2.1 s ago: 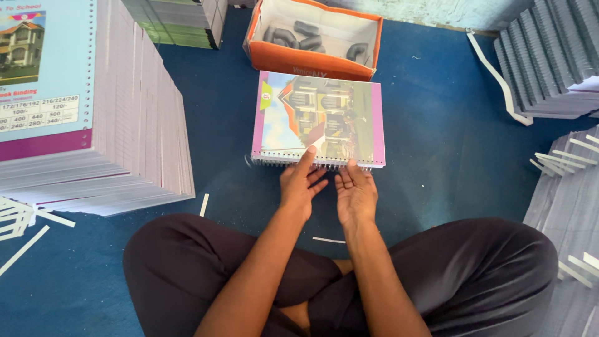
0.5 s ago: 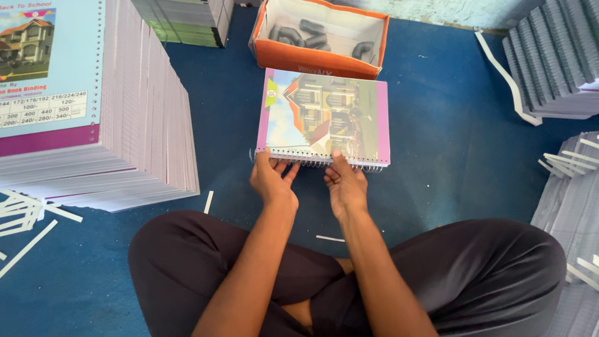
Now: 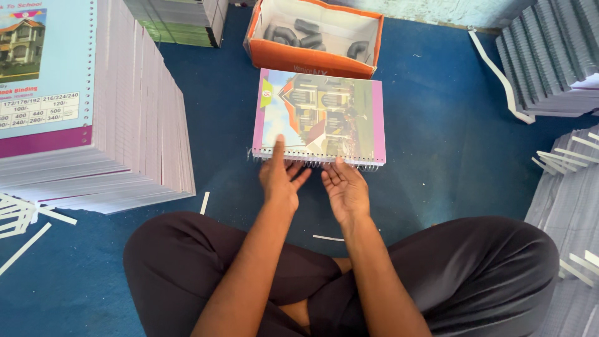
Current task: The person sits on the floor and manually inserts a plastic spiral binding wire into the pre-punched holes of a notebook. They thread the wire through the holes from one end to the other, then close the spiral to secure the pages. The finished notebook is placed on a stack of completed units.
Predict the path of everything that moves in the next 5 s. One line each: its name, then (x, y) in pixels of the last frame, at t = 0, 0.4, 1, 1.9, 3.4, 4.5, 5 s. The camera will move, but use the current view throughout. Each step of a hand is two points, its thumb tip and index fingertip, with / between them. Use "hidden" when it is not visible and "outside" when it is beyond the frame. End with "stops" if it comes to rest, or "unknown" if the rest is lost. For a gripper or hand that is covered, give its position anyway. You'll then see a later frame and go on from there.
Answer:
left hand: (281, 142)/(287, 149) (318, 154)/(314, 162) (317, 156)/(314, 156) (316, 157)/(312, 156) (290, 150)/(287, 151) (281, 154)/(280, 153) (278, 145)/(285, 151)
right hand: (341, 160)/(340, 158) (357, 159)/(349, 162) (384, 170)/(375, 166) (382, 159)/(368, 162) (349, 158)/(350, 155) (337, 152)/(333, 161) (336, 158)/(340, 157)

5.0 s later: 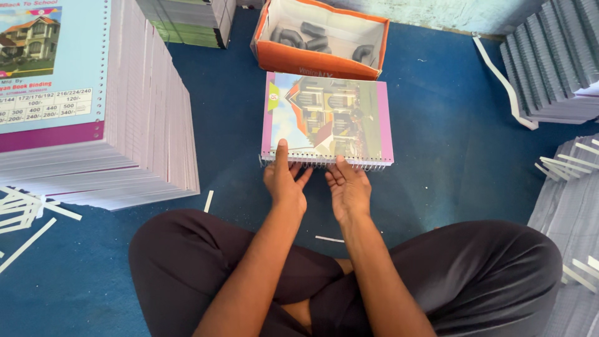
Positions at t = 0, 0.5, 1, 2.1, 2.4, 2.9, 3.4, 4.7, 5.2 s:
left hand: (284, 145)/(289, 150) (316, 152)/(308, 161) (301, 153)/(301, 152) (281, 141)/(284, 159) (313, 152)/(309, 154) (315, 150)/(313, 165) (294, 149)/(293, 160) (290, 150)/(296, 150) (293, 153)/(292, 151)
right hand: (341, 159)/(344, 158) (356, 159)/(350, 160) (364, 153)/(361, 159) (369, 158)/(363, 157) (367, 154)/(362, 159) (371, 162)/(367, 158) (368, 158)/(367, 163) (391, 154)/(380, 165) (395, 149)/(375, 160)

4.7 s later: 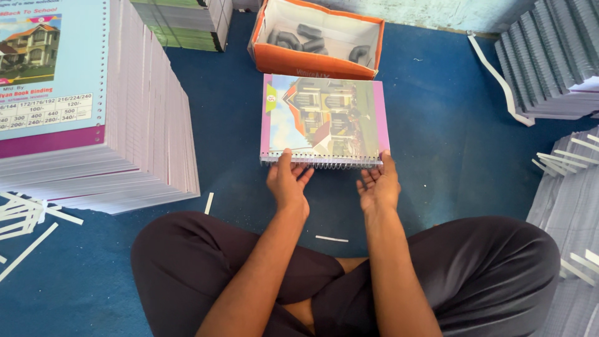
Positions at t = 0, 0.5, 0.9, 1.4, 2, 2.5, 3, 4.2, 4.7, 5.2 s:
left hand: (287, 151)/(292, 151) (289, 153)/(288, 152) (286, 145)/(292, 158) (308, 150)/(304, 160) (300, 149)/(301, 159) (302, 151)/(300, 155) (283, 153)/(288, 150) (300, 149)/(298, 153) (273, 149)/(248, 147) (274, 132)/(264, 107)
right hand: (387, 153)/(377, 164) (391, 148)/(372, 159) (376, 160)/(373, 160) (384, 161)/(372, 161) (368, 156)/(366, 156) (372, 150)/(361, 155) (385, 148)/(368, 161) (370, 153)/(361, 154) (378, 153)/(398, 151) (394, 140)/(405, 112)

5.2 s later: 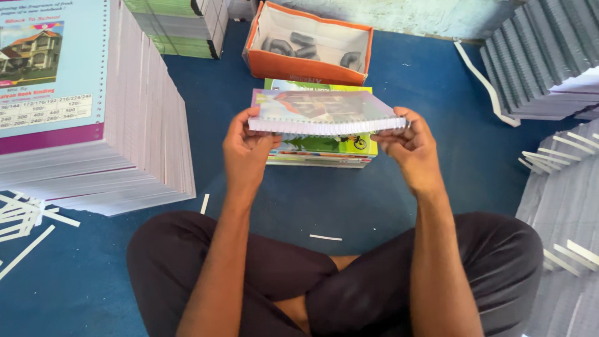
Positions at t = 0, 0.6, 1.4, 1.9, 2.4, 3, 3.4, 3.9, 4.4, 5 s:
spiral notebook with house picture and purple-edged cover: (326, 112) (328, 150) (323, 161) (322, 159) (313, 156) stops
left hand: (270, 132)/(261, 109) (265, 127)/(249, 113) (277, 160)/(271, 144) (268, 155)/(242, 127) (381, 158)/(393, 143) (385, 150)/(389, 140) (387, 148)/(391, 139) (387, 149)/(388, 140) (389, 151)/(396, 139) (381, 157)/(393, 144)
right hand: (385, 140)/(395, 113) (403, 132)/(413, 118) (378, 165)/(378, 150) (376, 162)/(378, 151) (377, 160)/(372, 144) (396, 150)/(390, 144) (397, 149)/(390, 144) (395, 149)/(389, 145) (400, 146)/(394, 145) (402, 146)/(393, 141)

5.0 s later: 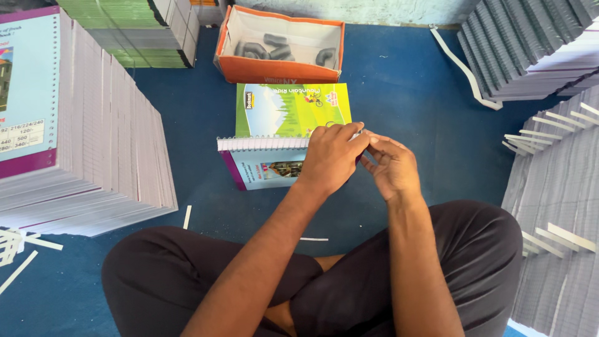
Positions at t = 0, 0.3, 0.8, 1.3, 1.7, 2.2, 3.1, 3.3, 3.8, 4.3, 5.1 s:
spiral notebook with house picture and purple-edged cover: (288, 160) (289, 159) (289, 160) (289, 160) (289, 161) (298, 156) (301, 153) (302, 152) (294, 156) (289, 159) (280, 117)
left hand: (355, 150)/(364, 137) (359, 139)/(369, 124) (358, 141)/(360, 133) (358, 144)/(358, 135) (358, 148)/(359, 126) (229, 149)/(199, 109) (252, 156)/(242, 142) (254, 156)/(244, 143) (252, 158)/(243, 143) (271, 142)/(250, 162) (288, 91)/(269, 68)
right hand: (376, 138)/(368, 133) (376, 136)/(373, 134) (374, 133)/(367, 134) (371, 133)/(368, 135) (364, 148)/(358, 121) (354, 148)/(355, 135) (353, 152)/(351, 138) (361, 138)/(389, 98) (316, 152)/(310, 132) (312, 161)/(313, 140) (257, 171)/(282, 138)

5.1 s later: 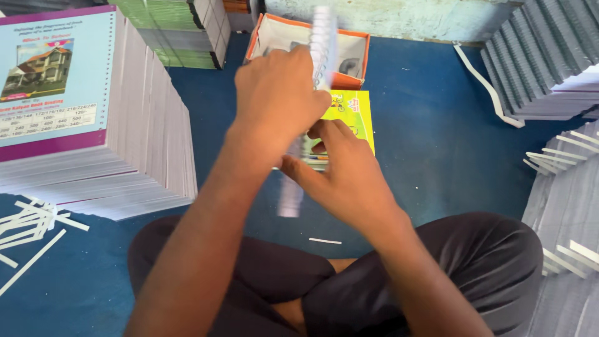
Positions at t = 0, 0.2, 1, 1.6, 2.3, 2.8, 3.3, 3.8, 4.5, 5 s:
spiral notebook with house picture and purple-edged cover: (307, 117) (324, 121) (314, 161) (304, 163) (304, 163) (303, 166) (301, 165) (302, 163) (300, 166) (299, 170)
left hand: (317, 94)/(301, 73) (316, 121)/(324, 95) (324, 156)/(332, 139) (371, 160)/(379, 132) (377, 152)/(364, 147) (376, 152)/(374, 136) (374, 150)/(375, 137) (376, 147)/(373, 141) stops
right hand: (286, 163)/(310, 135) (341, 140)/(362, 124) (359, 163)/(364, 141) (362, 169)/(363, 149) (378, 158)/(383, 138) (384, 150)/(378, 149) (380, 149)/(375, 149) (382, 146)/(377, 146) (386, 143)/(379, 143) (389, 141)/(382, 139)

